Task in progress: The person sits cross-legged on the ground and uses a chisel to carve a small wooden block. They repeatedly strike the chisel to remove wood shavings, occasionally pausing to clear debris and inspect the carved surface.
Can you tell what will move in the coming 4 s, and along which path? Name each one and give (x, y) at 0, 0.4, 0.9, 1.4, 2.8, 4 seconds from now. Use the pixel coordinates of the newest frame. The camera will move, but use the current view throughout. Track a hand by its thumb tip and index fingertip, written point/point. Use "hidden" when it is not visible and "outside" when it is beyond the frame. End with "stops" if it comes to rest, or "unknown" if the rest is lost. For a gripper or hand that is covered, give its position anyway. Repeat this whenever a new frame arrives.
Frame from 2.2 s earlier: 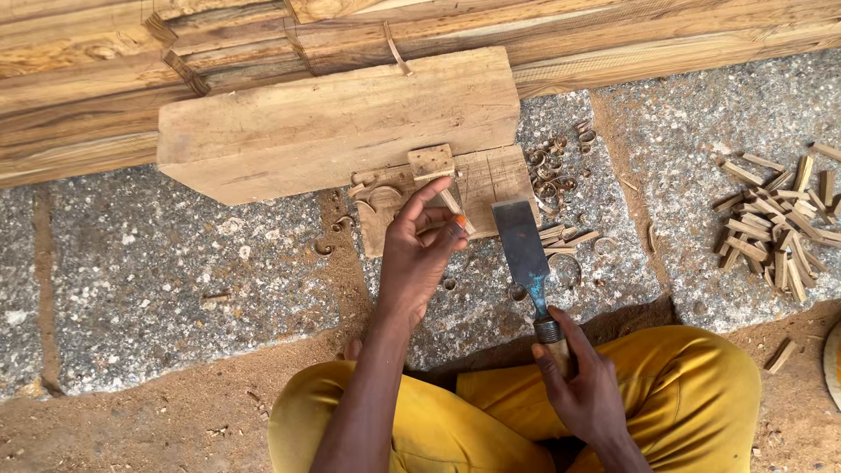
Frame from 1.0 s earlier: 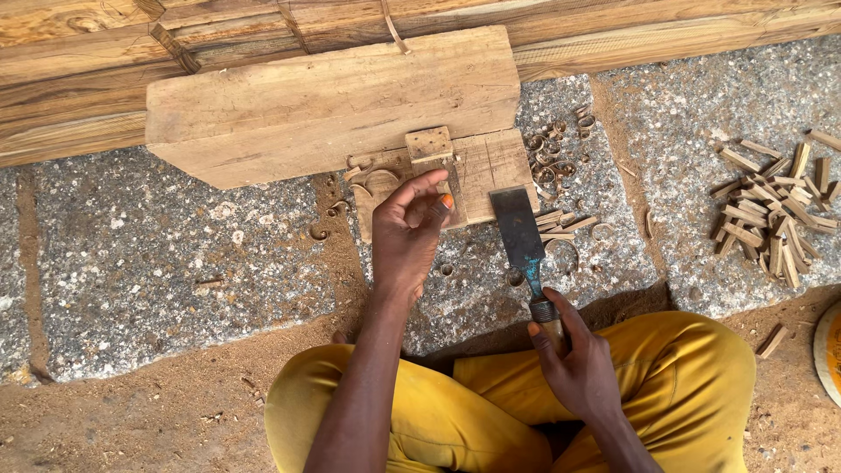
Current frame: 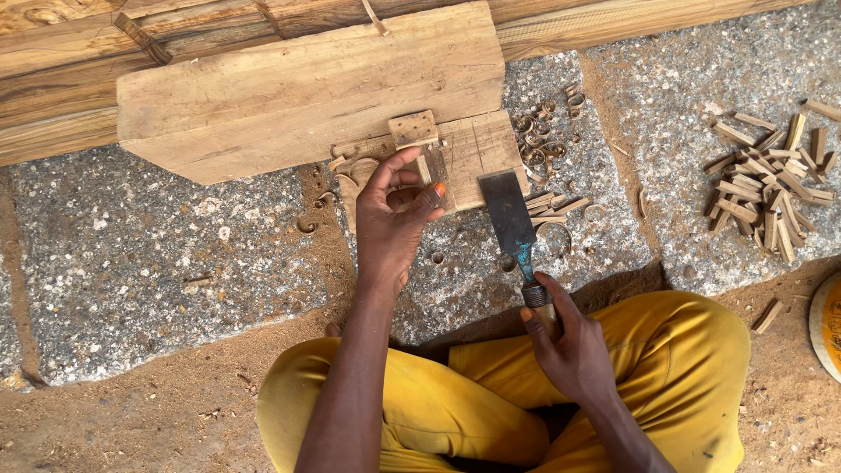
small wooden peg: (424, 171) (429, 168) (427, 169) (428, 170) (416, 150) (417, 161)
left hand: (445, 191)/(423, 152) (430, 190)/(425, 159) (424, 194)/(423, 146) (432, 188)/(431, 161) (406, 167)/(402, 158) (423, 175)/(410, 161)

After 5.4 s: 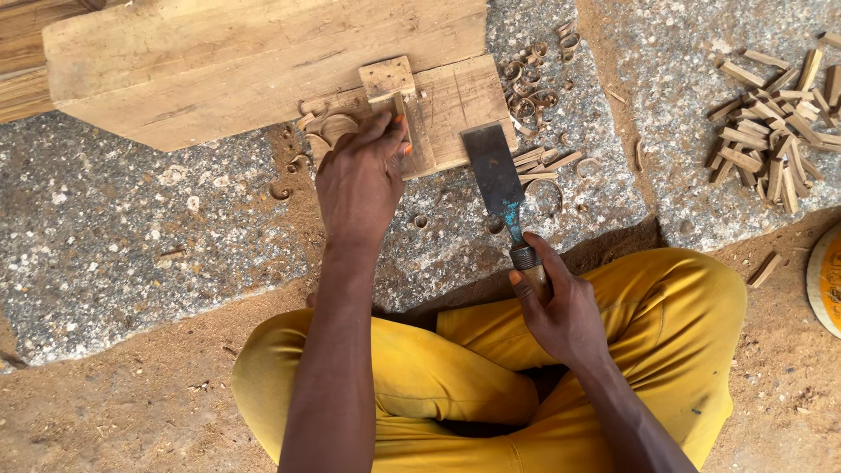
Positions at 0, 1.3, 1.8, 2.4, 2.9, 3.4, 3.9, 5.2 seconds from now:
wide chisel with wooden handle: (509, 210) (509, 211) (467, 240) (440, 235) (440, 235) (441, 233) (438, 222) (518, 185)
left hand: (392, 146)/(400, 127) (396, 171)/(401, 130) (396, 164)/(398, 128) (395, 159)/(399, 124) (395, 160)/(400, 125) (395, 159)/(400, 127) (442, 219)/(433, 186) (399, 174)/(356, 97)
right hand: (514, 277)/(528, 238) (516, 277)/(531, 235) (481, 319)/(492, 268) (452, 313)/(461, 254) (452, 311)/(463, 257) (451, 302)/(459, 248) (454, 303)/(454, 251) (518, 235)/(527, 184)

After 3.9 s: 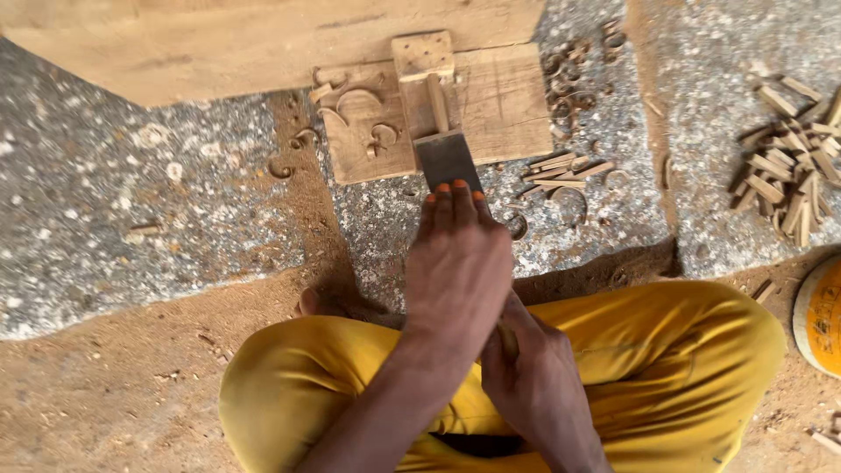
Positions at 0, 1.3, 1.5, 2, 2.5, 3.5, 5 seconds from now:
wide chisel with wooden handle: (476, 236) (581, 209) (584, 228) (533, 232) (531, 231) (515, 245) (479, 248)
left hand: (478, 232)/(471, 194) (430, 175)/(396, 82) (449, 152)/(421, 90) (428, 154)/(446, 123) (442, 150)/(452, 122) (416, 151)/(455, 93) (435, 171)/(443, 90)
right hand: (488, 329)/(493, 272) (576, 265)/(588, 208) (561, 302)/(587, 242) (519, 311)/(537, 267) (521, 310)/(538, 264) (513, 327)/(527, 278) (474, 320)/(487, 263)

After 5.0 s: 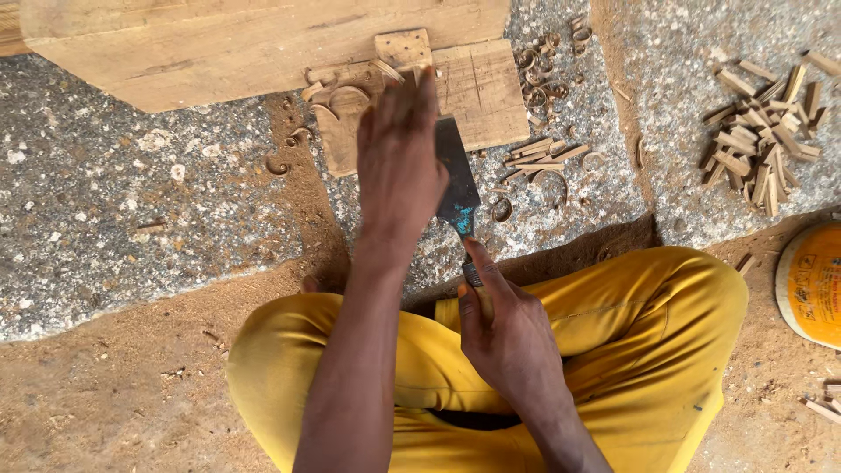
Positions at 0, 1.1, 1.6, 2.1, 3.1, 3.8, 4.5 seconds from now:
wide chisel with wooden handle: (463, 219) (457, 169) (541, 195) (528, 194) (520, 193) (485, 212) (461, 219)
left hand: (418, 152)/(423, 70) (413, 152)/(397, 88) (418, 137)/(433, 96) (427, 125)/(430, 105) (411, 137)/(434, 98) (404, 155)/(417, 102) (401, 141)/(413, 94)
right hand: (461, 288)/(472, 233) (458, 237)/(467, 192) (531, 261)/(545, 224) (523, 257)/(533, 224) (521, 262)/(531, 229) (492, 287)/(501, 241) (469, 299)/(479, 243)

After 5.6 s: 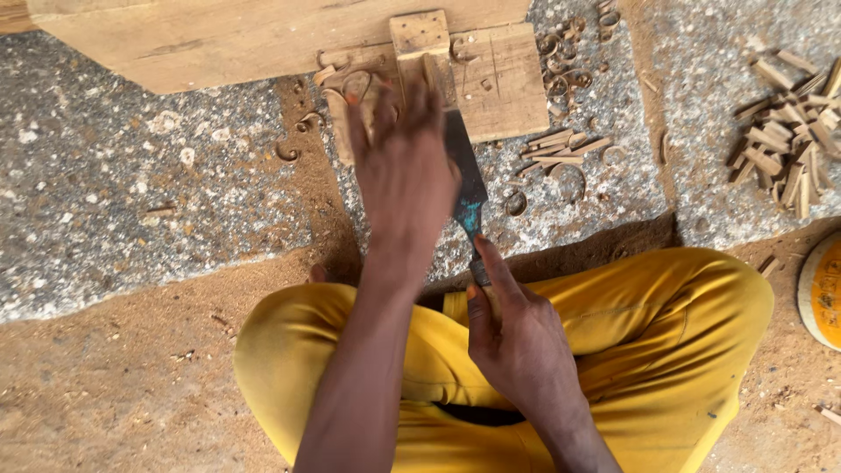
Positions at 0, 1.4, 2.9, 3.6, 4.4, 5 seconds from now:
wide chisel with wooden handle: (469, 215) (468, 166) (487, 215) (475, 211) (458, 154) (501, 200)
left hand: (424, 145)/(431, 93) (417, 147)/(365, 65) (424, 141)/(416, 50) (425, 137)/(417, 49) (436, 148)/(415, 67) (435, 136)/(436, 69)
right hand: (474, 293)/(488, 236) (477, 252)/(489, 192) (488, 294)/(501, 244) (479, 287)/(491, 234) (466, 231)/(469, 178) (500, 272)/(515, 226)

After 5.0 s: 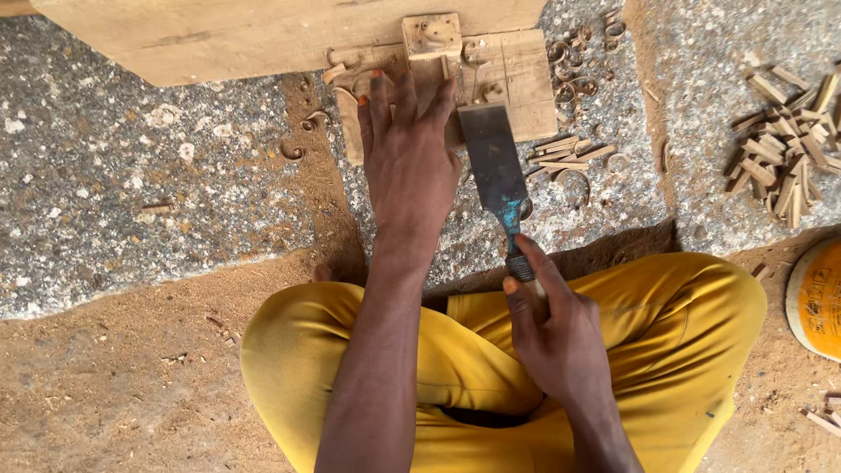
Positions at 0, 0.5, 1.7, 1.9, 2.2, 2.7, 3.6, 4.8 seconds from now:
wide chisel with wooden handle: (509, 213) (500, 219) (469, 163) (539, 173) (504, 218) (493, 217) (476, 199) (513, 220)
left hand: (442, 148)/(447, 82) (440, 150)/(447, 95) (470, 150)/(472, 107) (419, 124)/(421, 65) (422, 124)/(449, 90) (423, 142)/(447, 93) (479, 170)/(483, 142) (441, 132)/(447, 81)
right hand: (508, 285)/(521, 239) (501, 294)/(513, 240) (481, 238)/(480, 196) (524, 246)/(538, 202) (508, 290)/(520, 244) (497, 288)/(508, 239) (484, 279)/(493, 231) (509, 285)/(521, 250)

